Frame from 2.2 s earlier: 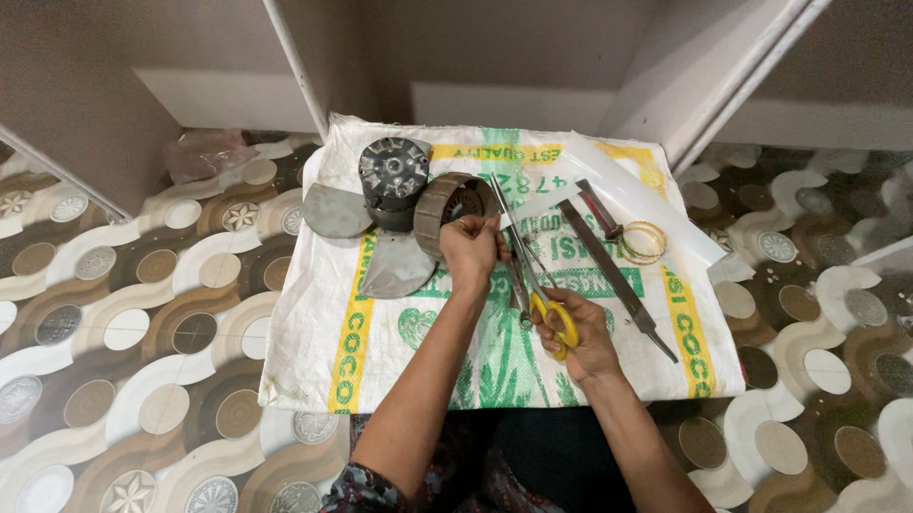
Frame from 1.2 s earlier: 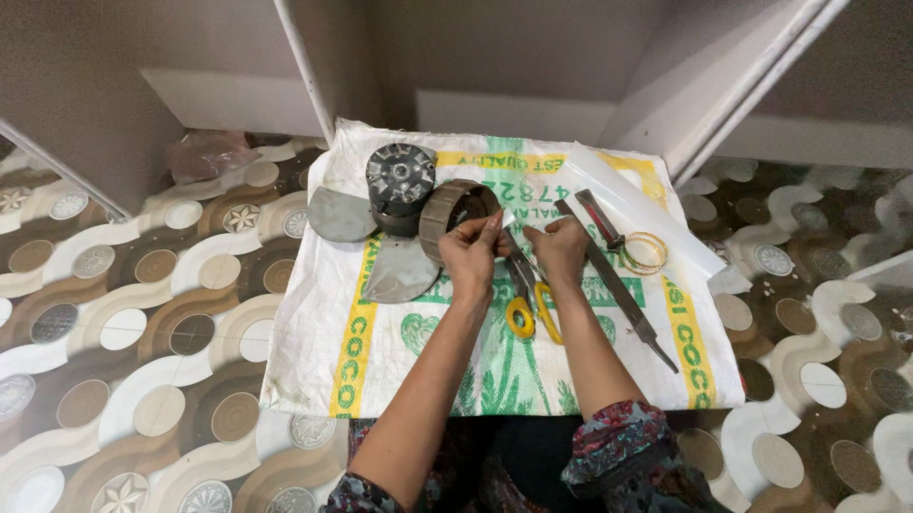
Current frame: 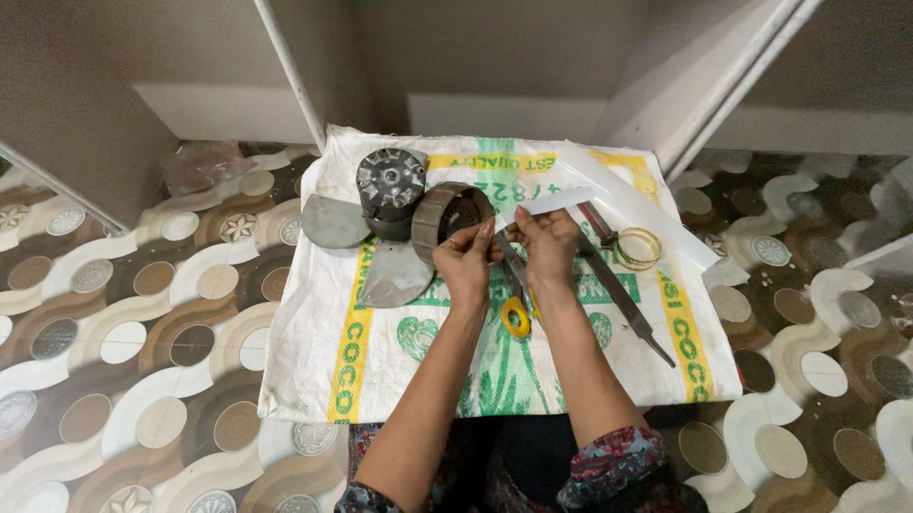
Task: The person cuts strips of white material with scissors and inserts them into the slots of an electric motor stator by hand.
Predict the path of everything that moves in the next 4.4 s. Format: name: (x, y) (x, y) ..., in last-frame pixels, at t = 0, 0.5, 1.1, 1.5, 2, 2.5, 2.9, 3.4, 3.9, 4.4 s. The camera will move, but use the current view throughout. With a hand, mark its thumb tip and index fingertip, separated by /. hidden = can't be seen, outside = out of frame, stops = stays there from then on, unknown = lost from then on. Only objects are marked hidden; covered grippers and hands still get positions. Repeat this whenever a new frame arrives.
white insulation strip: (549, 204) (541, 196) (543, 199) (542, 199) (545, 202) (540, 205) (543, 208) (542, 208) (521, 206) (517, 193)
right hand: (520, 208)/(521, 207) (507, 219)/(508, 214) (512, 218)/(509, 216) (509, 219)/(504, 219) (508, 225)/(508, 222) (503, 233)/(501, 223) (509, 234)/(500, 217) (508, 233)/(500, 222) (506, 310)/(532, 295) (526, 314)/(542, 284)

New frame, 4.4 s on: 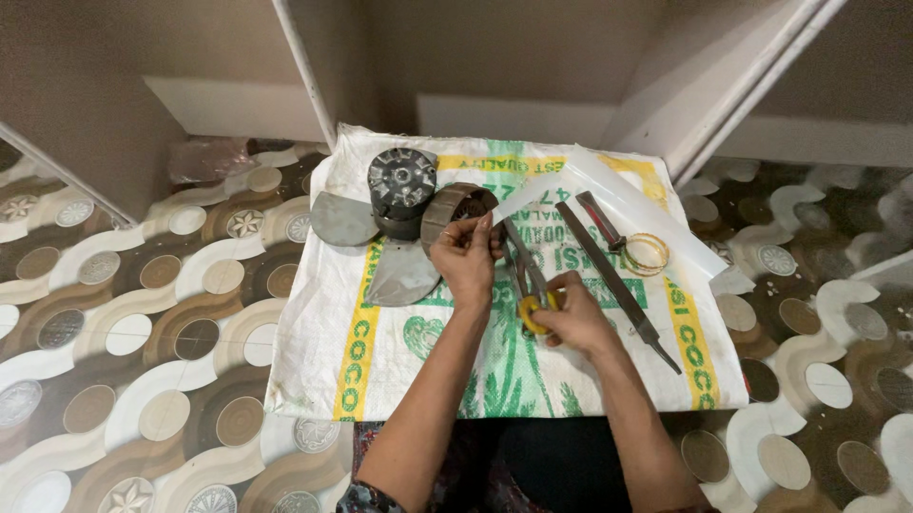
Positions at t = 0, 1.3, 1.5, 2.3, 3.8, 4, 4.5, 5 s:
white insulation strip: (526, 194) (528, 192) (529, 194) (530, 200) hidden (549, 225) (540, 228) (544, 220)
small white cut pieces: (498, 215) (498, 212) (497, 215) (498, 220) (495, 231) (500, 244) (509, 252) (509, 240)
left hand: (486, 216)/(488, 222) (488, 213)/(490, 218) (486, 214)/(489, 219) (488, 217)/(491, 225) (485, 231)/(491, 234) (490, 240)/(491, 240) (503, 248)/(499, 246) (509, 236)/(514, 215)
right hand: (532, 316)/(549, 286) (597, 292)/(546, 280) (580, 303)/(543, 281) (570, 305)/(547, 286) (518, 255)/(508, 227) (521, 232)/(524, 228) (528, 235)/(529, 219) (541, 227)/(547, 214)

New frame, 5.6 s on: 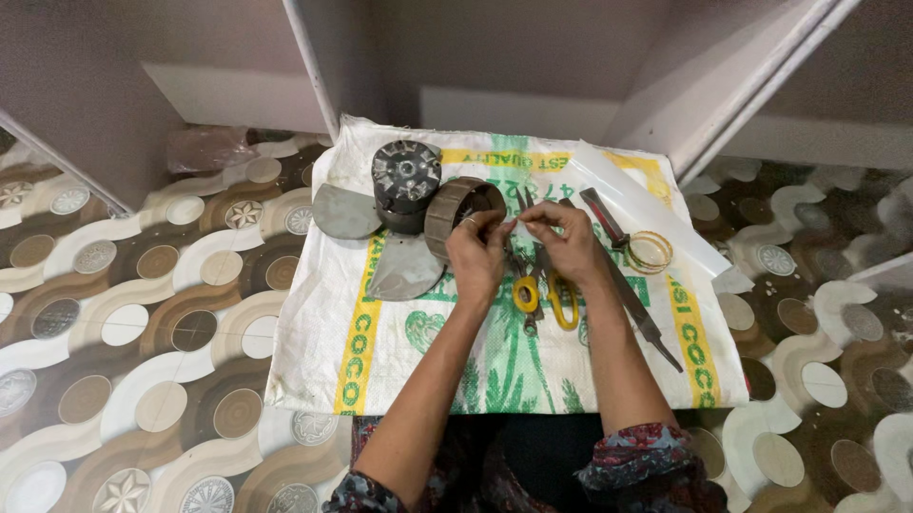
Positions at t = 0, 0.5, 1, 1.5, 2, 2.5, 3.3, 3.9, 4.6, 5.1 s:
yellow-handled scissors: (539, 264) (539, 264) (539, 264) (539, 264) (539, 264) (539, 264) (539, 264) (544, 259) (557, 300) (537, 279)
white insulation strip: (539, 225) (535, 230) (531, 207) (539, 212) (537, 216) (536, 218) (529, 218) (527, 219) (512, 202) (526, 212)
left hand: (508, 223)/(498, 215) (507, 227)/(507, 229) (496, 227)/(496, 235) (501, 237)/(504, 233) (501, 238)/(503, 235) (499, 236)/(503, 241) (498, 236)/(499, 242) (496, 236)/(497, 243) (487, 218)/(488, 225) (492, 225)/(493, 232)
right hand: (526, 225)/(520, 219) (527, 229)/(522, 223) (519, 230)/(528, 222) (519, 227)/(514, 231) (516, 231)/(513, 237) (514, 234)/(509, 240) (512, 248)/(513, 252) (523, 300)/(555, 265) (564, 328)/(554, 313) (562, 307)/(541, 293)

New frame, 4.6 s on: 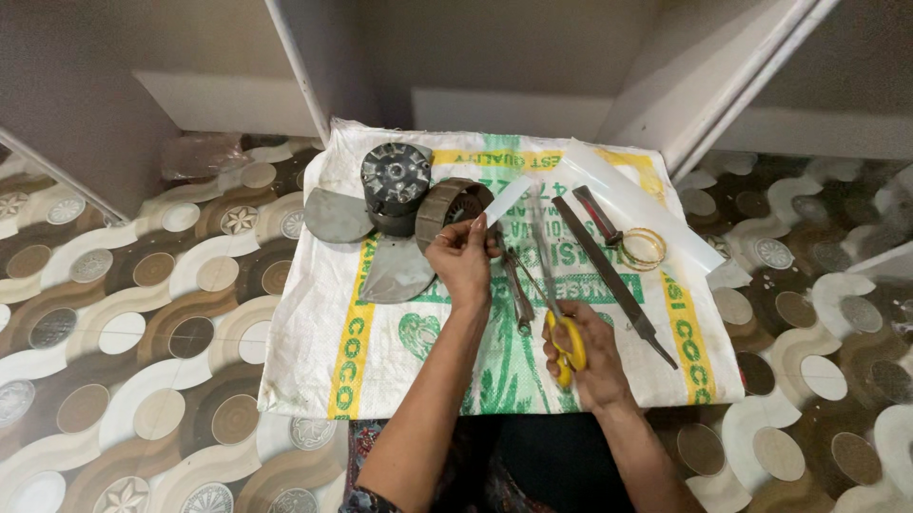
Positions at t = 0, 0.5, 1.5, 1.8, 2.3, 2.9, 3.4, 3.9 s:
yellow-handled scissors: (552, 301) (533, 278) (543, 281) (542, 282) (544, 287) (538, 287) (540, 304) (540, 304)
white insulation strip: (506, 200) (521, 210) (532, 215) (530, 214) (533, 215) hidden hidden hidden
small white cut pieces: (489, 217) (497, 225) (507, 229) (506, 228) (507, 229) (504, 230) (506, 252) (512, 239)
left hand: (482, 217)/(484, 224) (487, 223)/(489, 230) (498, 226)/(498, 232) (498, 224)/(498, 232) (498, 225)/(498, 232) (494, 230)/(496, 231) (503, 255)/(503, 248) (506, 245)/(505, 247)
right hand: (562, 326)/(552, 310) (559, 305)/(537, 290) (591, 313)/(547, 301) (578, 313)/(546, 304) (570, 320)/(546, 296) (536, 341)/(551, 308) (514, 244)/(512, 242) (517, 234)/(518, 232)

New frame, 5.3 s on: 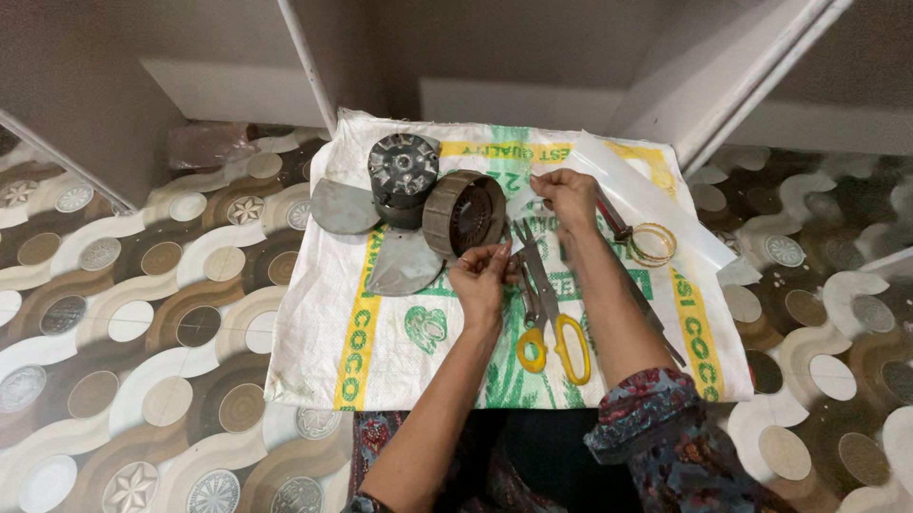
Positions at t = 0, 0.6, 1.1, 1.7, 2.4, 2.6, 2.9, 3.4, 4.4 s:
white insulation strip: (524, 200) (521, 221) (527, 216) (527, 216) (531, 219) (532, 219) (530, 221) (527, 223) (516, 226)
small white cut pieces: (514, 245) (510, 235) (507, 228) (507, 229) (515, 232) (516, 233) (508, 233) (505, 234) (496, 235)
left hand: (507, 245)/(505, 250) (502, 230)/(496, 236) (504, 235)/(495, 224) (508, 237)/(508, 233) (503, 235)/(509, 236) (504, 237)/(510, 237) (509, 236)/(510, 235) (506, 239)/(509, 238) (499, 237)/(499, 236)
right hand: (532, 185)/(534, 185) (533, 207)/(535, 210) (525, 221)/(530, 208) (523, 222)/(532, 203) (527, 223)/(534, 209) (527, 224)/(536, 210) (528, 226)/(534, 215) (522, 231)/(530, 218) (555, 309)/(572, 292)

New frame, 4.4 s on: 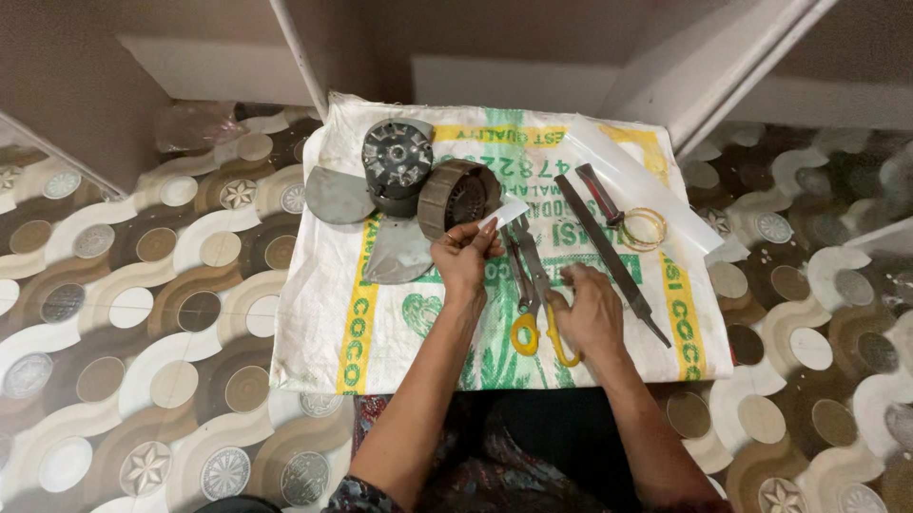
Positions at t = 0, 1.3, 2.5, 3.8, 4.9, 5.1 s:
yellow-handled scissors: (538, 285) (538, 288) (539, 290) (537, 296) (537, 260) (522, 265)
small white cut pieces: (488, 222) (487, 229) (491, 230) (495, 233) (499, 242) (495, 242)
left hand: (490, 224)/(491, 224) (489, 228)/(489, 231) (494, 228)/(494, 231) (491, 238)/(493, 234) (493, 248)/(465, 190) (493, 250)/(469, 190)
right hand: (548, 295)/(564, 277) (526, 341)/(553, 307) (572, 319)/(547, 317) (552, 333)/(540, 310) (529, 298)/(556, 268) (513, 317)/(540, 287)

